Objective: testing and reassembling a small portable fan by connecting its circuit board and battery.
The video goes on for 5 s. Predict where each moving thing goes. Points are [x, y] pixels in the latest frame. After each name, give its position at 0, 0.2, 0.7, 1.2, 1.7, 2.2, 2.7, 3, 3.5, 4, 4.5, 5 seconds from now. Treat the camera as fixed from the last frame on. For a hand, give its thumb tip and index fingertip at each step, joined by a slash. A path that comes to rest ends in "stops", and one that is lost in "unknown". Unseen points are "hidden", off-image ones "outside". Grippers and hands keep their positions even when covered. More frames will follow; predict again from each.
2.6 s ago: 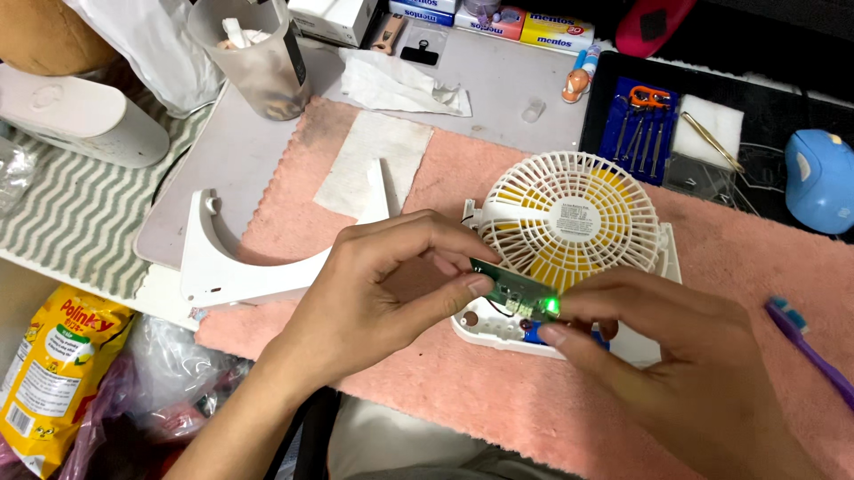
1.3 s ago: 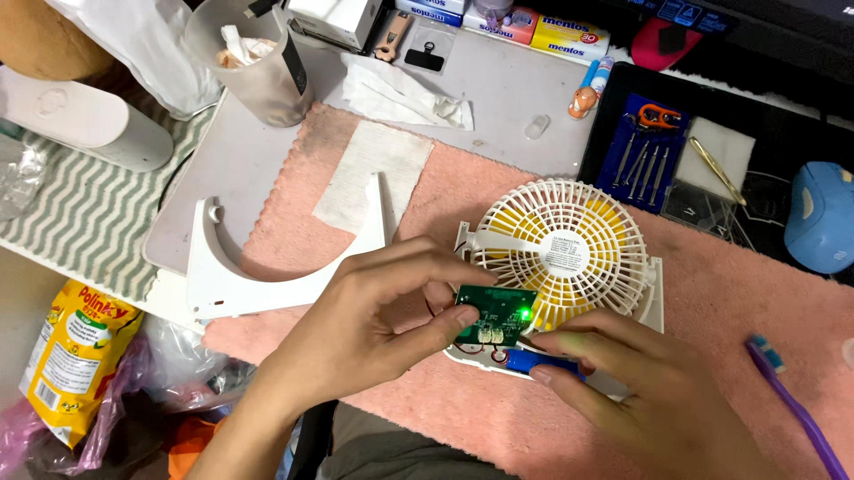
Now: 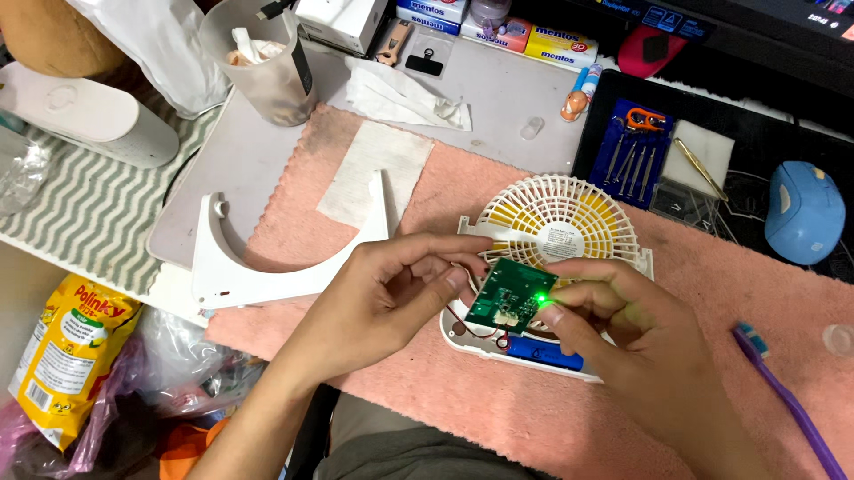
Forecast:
green circuit board with LED: [511, 296] [515, 295] [514, 292] [501, 300] [502, 294] [523, 297] [526, 302] [509, 316] [498, 330] [512, 333] [509, 299] [506, 303]
left hand: [463, 277]/[492, 248] [466, 286]/[495, 253] [475, 314]/[493, 262] [459, 303]/[489, 257] [469, 294]/[484, 240] [493, 310]/[494, 232] [485, 306]/[500, 263] [472, 303]/[478, 302] [471, 308]/[470, 325] [440, 290]/[446, 280] [456, 316]/[452, 295] [456, 322]/[462, 299]
right hand: [550, 314]/[544, 280] [553, 316]/[552, 285] [560, 301]/[547, 250] [543, 299]/[532, 267] [540, 308]/[527, 260] [549, 314]/[548, 275] [560, 319]/[560, 291] [554, 334]/[532, 329] [529, 368]/[529, 314] [558, 322]/[539, 291] [561, 320]/[534, 300] [560, 317]/[547, 297]

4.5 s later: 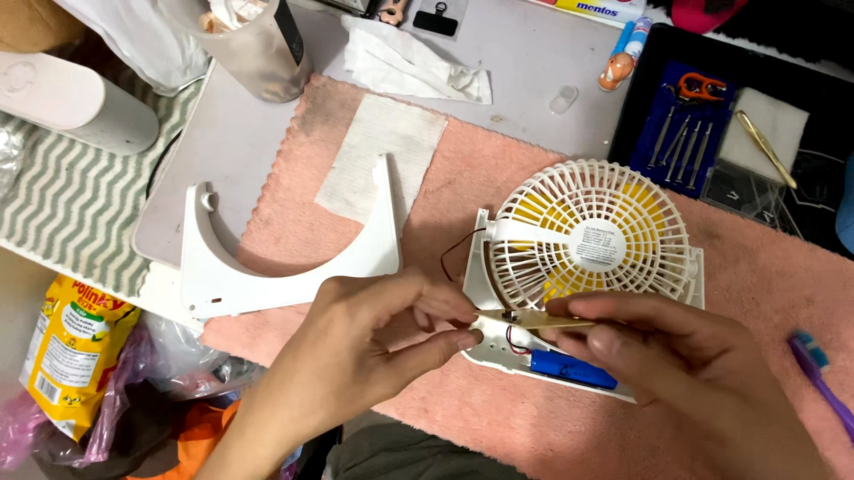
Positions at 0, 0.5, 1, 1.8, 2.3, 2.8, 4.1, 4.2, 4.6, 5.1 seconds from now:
green circuit board with LED: [534, 319] [530, 322] [527, 347] [504, 347] [504, 345] [495, 357] [509, 351] [511, 353] [516, 345] [512, 345]
left hand: [472, 344]/[467, 318] [472, 348]/[478, 322] [490, 366]/[475, 368] [500, 360]/[460, 368] [480, 329]/[500, 321] [458, 335]/[488, 320] [463, 347]/[483, 334] [460, 343]/[482, 333] [462, 342]/[480, 331] [458, 342]/[471, 335]
right hand: [594, 341]/[562, 315] [593, 337]/[577, 311] [578, 337]/[578, 320] [543, 360]/[538, 343] [535, 373]/[511, 349] [530, 362]/[507, 350] [561, 370]/[554, 363] [559, 372]/[550, 357] [569, 362]/[565, 346] [568, 357]/[562, 343]

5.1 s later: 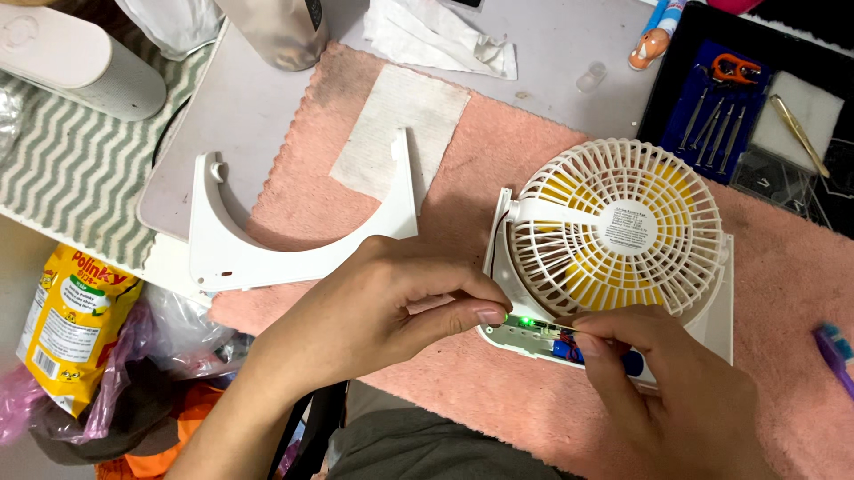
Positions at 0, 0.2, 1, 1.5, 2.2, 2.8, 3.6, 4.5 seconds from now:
blue cylindrical battery: [600, 356] [600, 356] [600, 356] [578, 356] [622, 357] [625, 350] hidden hidden
left hand: [496, 318]/[507, 312] [495, 323]/[506, 317] [492, 325]/[496, 310] [493, 324]/[480, 318] [502, 328]/[493, 312] [499, 332]/[490, 320] [496, 340]/[497, 322] [499, 341]/[500, 323]
right hand: [594, 342]/[587, 329] [596, 341]/[588, 327] [610, 386]/[595, 332] [579, 340]/[572, 334] [630, 349]/[623, 321] [595, 362]/[593, 296] [596, 354]/[572, 314] [598, 374]/[565, 322]

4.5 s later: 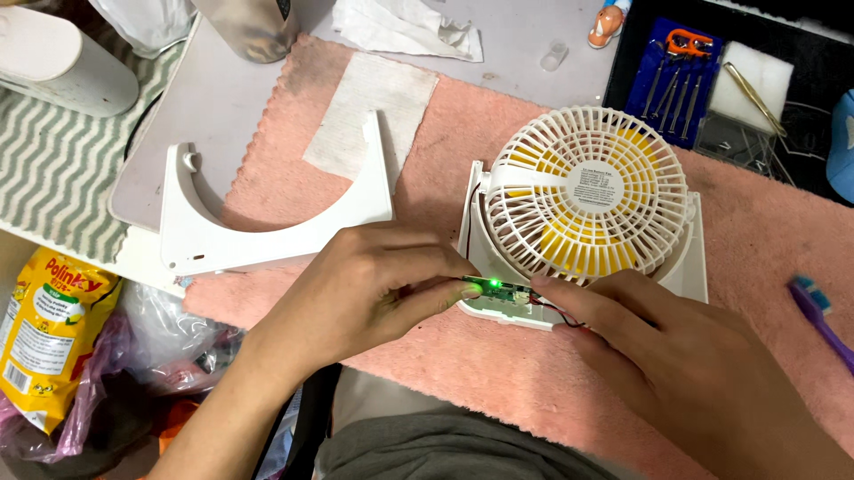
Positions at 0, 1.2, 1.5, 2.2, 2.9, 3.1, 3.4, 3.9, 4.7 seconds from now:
green circuit board with LED: [504, 289] [509, 295] [507, 294] [500, 291] [509, 300] [511, 300] [514, 303] stops
blue cylindrical battery: hidden hidden hidden hidden [648, 345] [653, 333] [638, 338] [634, 319] [627, 318]
left hand: [471, 293]/[472, 278] [475, 276]/[472, 283] [474, 277]/[466, 288] [471, 273]/[459, 292] [490, 297]/[488, 288] [488, 296]/[484, 294] [498, 297]/[500, 285] [534, 340]/[550, 301] [534, 341]/[556, 304]
right hand: [577, 332]/[541, 281] [578, 347]/[545, 301] [576, 346]/[541, 298] [547, 335]/[544, 302] [611, 346]/[577, 292] [625, 347]/[601, 292] [611, 345]/[588, 309] [602, 329]/[596, 287] [624, 338]/[599, 285]

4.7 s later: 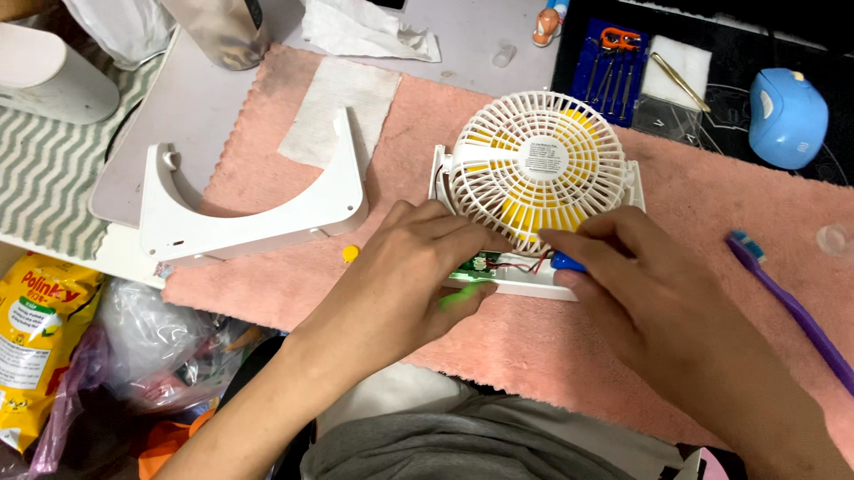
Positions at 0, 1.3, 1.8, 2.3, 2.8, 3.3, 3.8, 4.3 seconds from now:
blue cylindrical battery: [572, 263] hidden [600, 284] [543, 271] [556, 269] [618, 268] [620, 264] [593, 261]
left hand: [492, 291]/[509, 253] [502, 290]/[518, 212] [485, 292]/[490, 243] [499, 297]/[513, 256] [494, 286]/[496, 259] [455, 269]/[480, 261] [538, 311]/[546, 252] [528, 250]/[543, 235]
right hand: [572, 280]/[546, 236] [574, 295]/[557, 256] [564, 284]/[563, 244] [518, 262]/[510, 226] [529, 252]/[523, 230] [576, 279]/[568, 243] [576, 280]/[582, 230] [583, 271]/[575, 230]

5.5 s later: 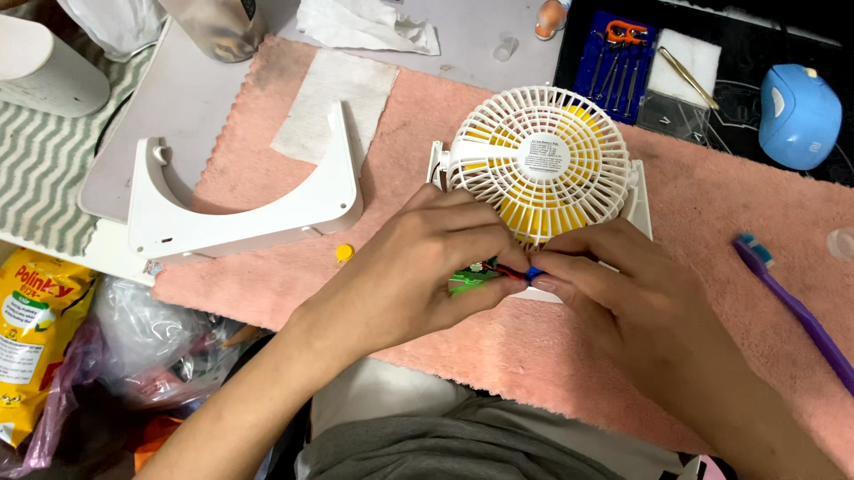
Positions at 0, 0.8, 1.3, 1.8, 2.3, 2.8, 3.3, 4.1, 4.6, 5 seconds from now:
blue cylindrical battery: [538, 275] [540, 273] [542, 274] [540, 273] [527, 272] [514, 274] [513, 270] [517, 267] [526, 271] [534, 278]
left hand: [520, 285]/[521, 276] [518, 259]/[515, 252] [515, 274]/[519, 249] [499, 276]/[526, 233] [496, 295]/[521, 230] [501, 282]/[523, 253] [511, 285]/[530, 228] [497, 288]/[551, 218] [485, 298]/[525, 224] [455, 307]/[474, 237]
right hand: [554, 282]/[533, 257] [595, 282]/[576, 267] [574, 285]/[562, 260] [580, 284]/[571, 268] [559, 287]/[545, 273] [537, 305]/[519, 282] [541, 282]/[521, 268] [537, 284]/[522, 275] [533, 299]/[524, 264] [575, 312]/[573, 266]

